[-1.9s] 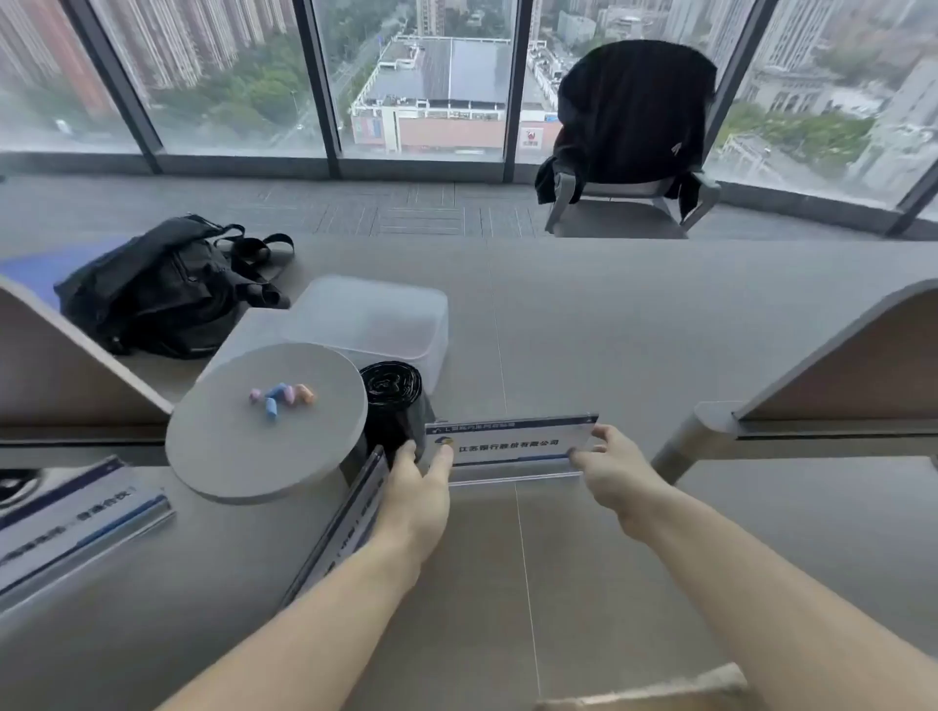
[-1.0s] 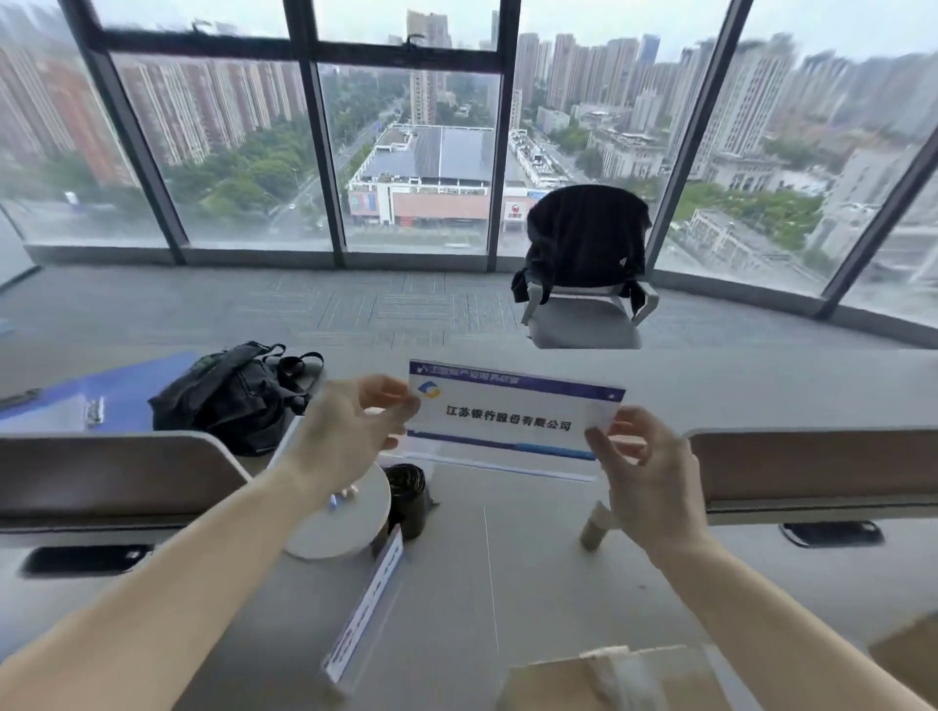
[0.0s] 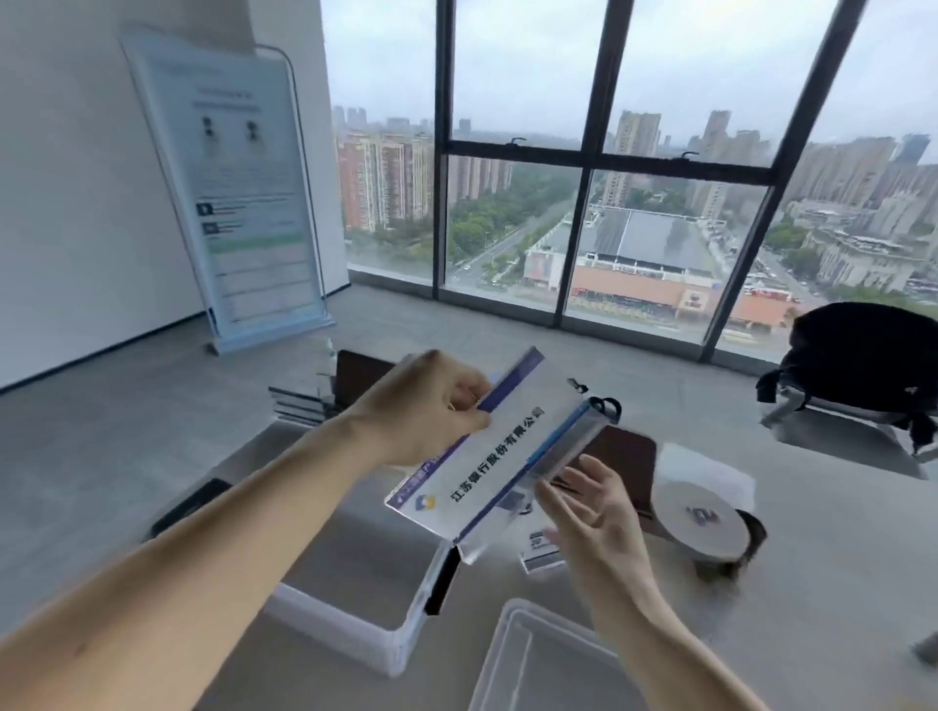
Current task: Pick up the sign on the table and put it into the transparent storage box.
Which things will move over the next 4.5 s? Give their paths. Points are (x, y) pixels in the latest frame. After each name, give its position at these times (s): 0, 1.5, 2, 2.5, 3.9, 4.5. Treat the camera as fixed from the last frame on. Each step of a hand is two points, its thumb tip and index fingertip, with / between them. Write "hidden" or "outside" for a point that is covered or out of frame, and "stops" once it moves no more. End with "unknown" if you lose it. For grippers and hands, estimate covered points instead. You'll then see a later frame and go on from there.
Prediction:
acrylic name sign with blue and yellow logo (Bank of Jiangsu): (495, 454) (319, 497) (313, 500) hidden hidden hidden
left hand: (493, 421)/(503, 411) (283, 510)/(296, 494) (280, 510)/(288, 501) (300, 471)/(299, 467) (732, 664)/(693, 620) (677, 613)/(678, 624)
right hand: (531, 482)/(570, 451) (290, 527)/(287, 534) (278, 523)/(281, 542) (305, 498)/(337, 497) (812, 652)/(808, 647) (757, 614)/(746, 594)

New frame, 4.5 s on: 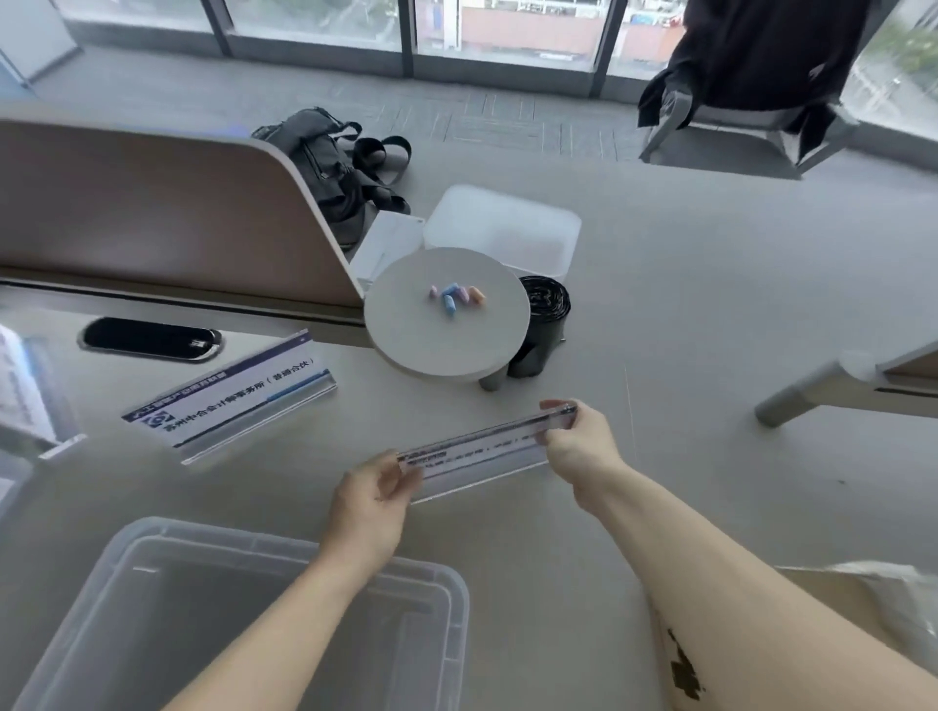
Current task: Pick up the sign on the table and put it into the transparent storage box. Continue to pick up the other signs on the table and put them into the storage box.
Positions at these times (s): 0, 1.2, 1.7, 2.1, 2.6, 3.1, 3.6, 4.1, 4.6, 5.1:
acrylic name sign with KPMG logo: (484, 452) hidden hidden outside outside outside outside outside stops

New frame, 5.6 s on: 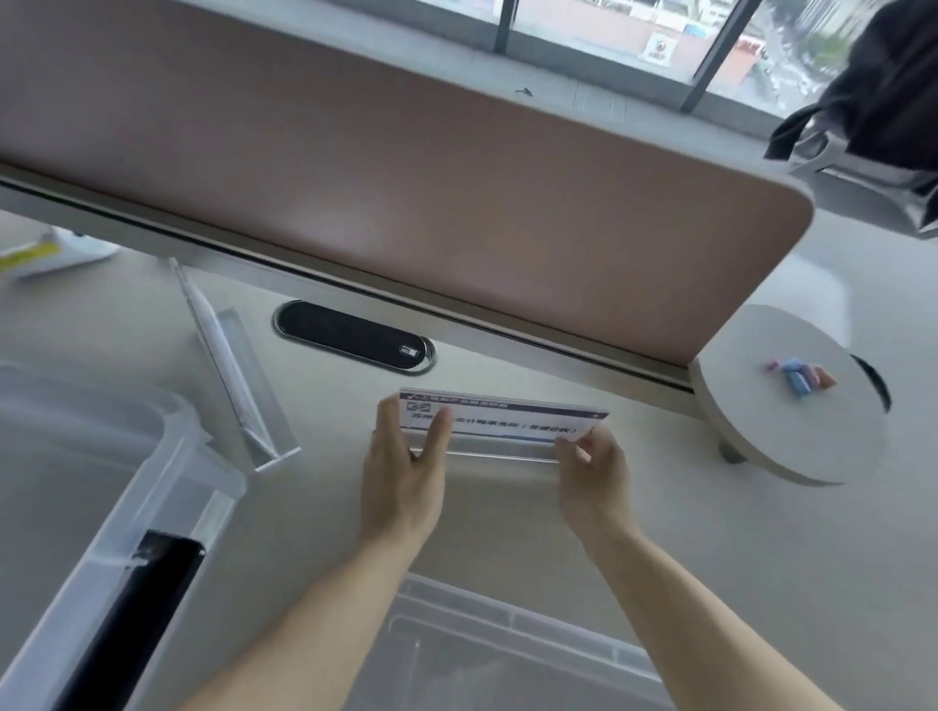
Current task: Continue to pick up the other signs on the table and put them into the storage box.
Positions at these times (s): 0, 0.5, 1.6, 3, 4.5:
acrylic name sign (Suzhou accounting firm): (498, 425) (530, 453) outside outside outside
left hand: (443, 407)/(420, 408) (455, 392)/(431, 452) unknown
right hand: (566, 445)/(565, 459) (652, 473)/(641, 476) outside outside (120, 366)/(247, 336)

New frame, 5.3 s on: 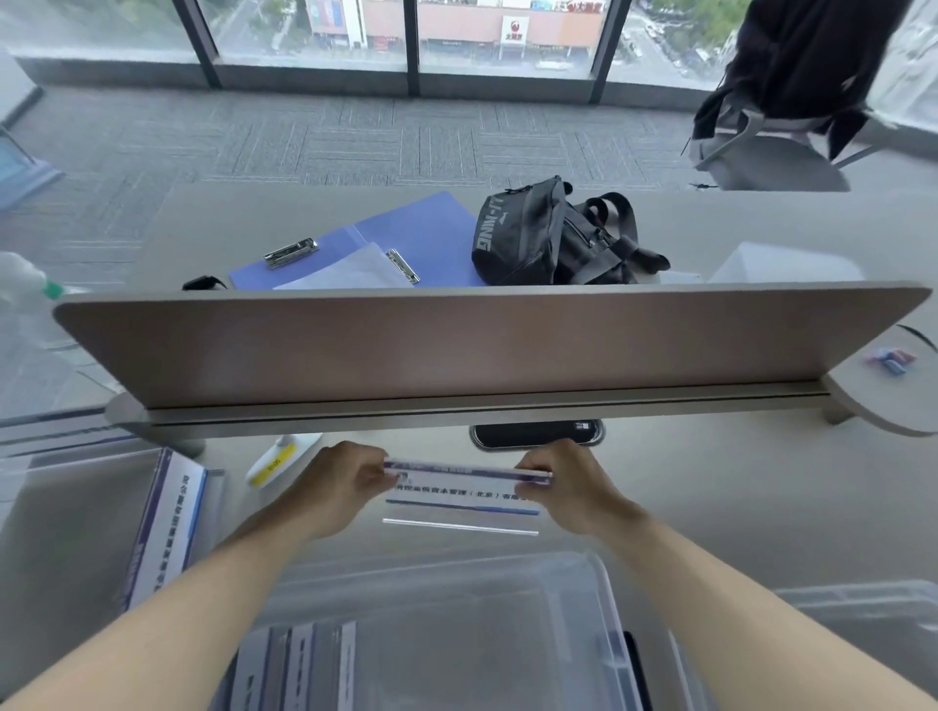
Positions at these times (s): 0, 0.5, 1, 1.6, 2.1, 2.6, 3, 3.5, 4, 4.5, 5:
acrylic name sign (Beijing capital management): (463, 495) (435, 390) outside outside outside outside outside outside stops
acrylic name sign with purple M logo: (170, 528) (170, 528) (170, 528) (170, 528) (170, 528) (170, 528) (170, 528) (170, 528) (170, 528) (148, 550) (130, 549)
left hand: (395, 475)/(372, 495) (289, 357)/(306, 346) (80, 678)/outside outside outside outside outside outside/(282, 692) (29, 635)/(2, 595) (92, 639)/(127, 614) (35, 592)/(40, 578)
right hand: (519, 487)/(521, 491) (528, 355)/(549, 305) (553, 616)/(505, 582) outside outside outside/(396, 695) outside/(421, 670) (426, 651)/(430, 607) (127, 445)/(140, 428) (171, 513)/(116, 489) (211, 511)/(220, 515)

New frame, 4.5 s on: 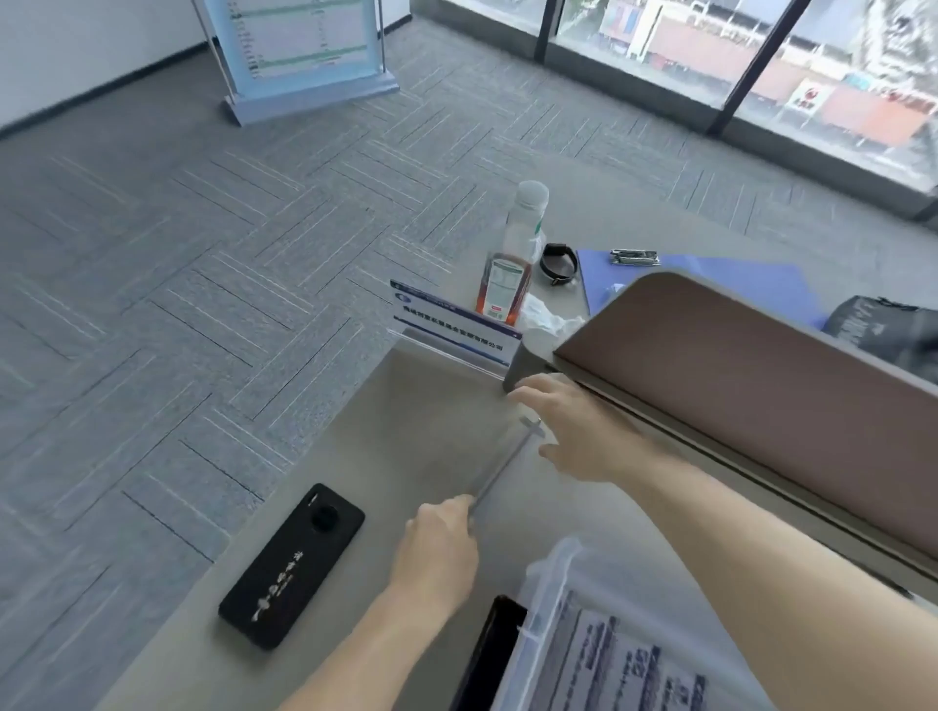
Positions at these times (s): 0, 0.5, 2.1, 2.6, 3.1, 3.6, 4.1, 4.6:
acrylic name sign with purple M logo: (503, 466) (484, 454) outside outside outside outside outside outside
left hand: (460, 514)/(470, 505) (429, 449)/(433, 440) outside outside outside outside outside (451, 396)/(418, 358)
right hand: (546, 452)/(511, 406) (547, 461)/(557, 471) outside outside outside outside outside (674, 495)/(697, 457)

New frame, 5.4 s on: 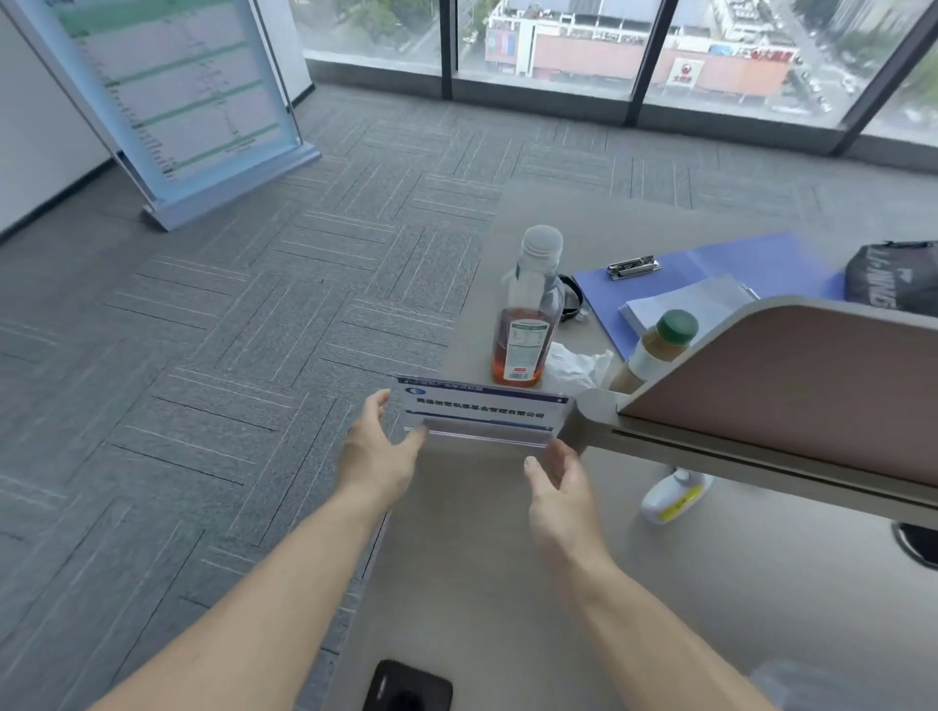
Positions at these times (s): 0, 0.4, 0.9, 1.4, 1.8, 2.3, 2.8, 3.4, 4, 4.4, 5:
acrylic name sign with round blue logo: (481, 413) (478, 415) (417, 470) (450, 502) (622, 657) hidden hidden outside outside outside outside
left hand: (424, 422)/(387, 388) (405, 398)/(403, 399) (338, 471)/(341, 464) (352, 474)/(355, 473) (435, 621)/(435, 609) unknown
right hand: (531, 457)/(548, 436) (534, 460)/(544, 439) (486, 457)/(486, 446) (531, 497)/(533, 518) (763, 622)/(805, 695) unknown

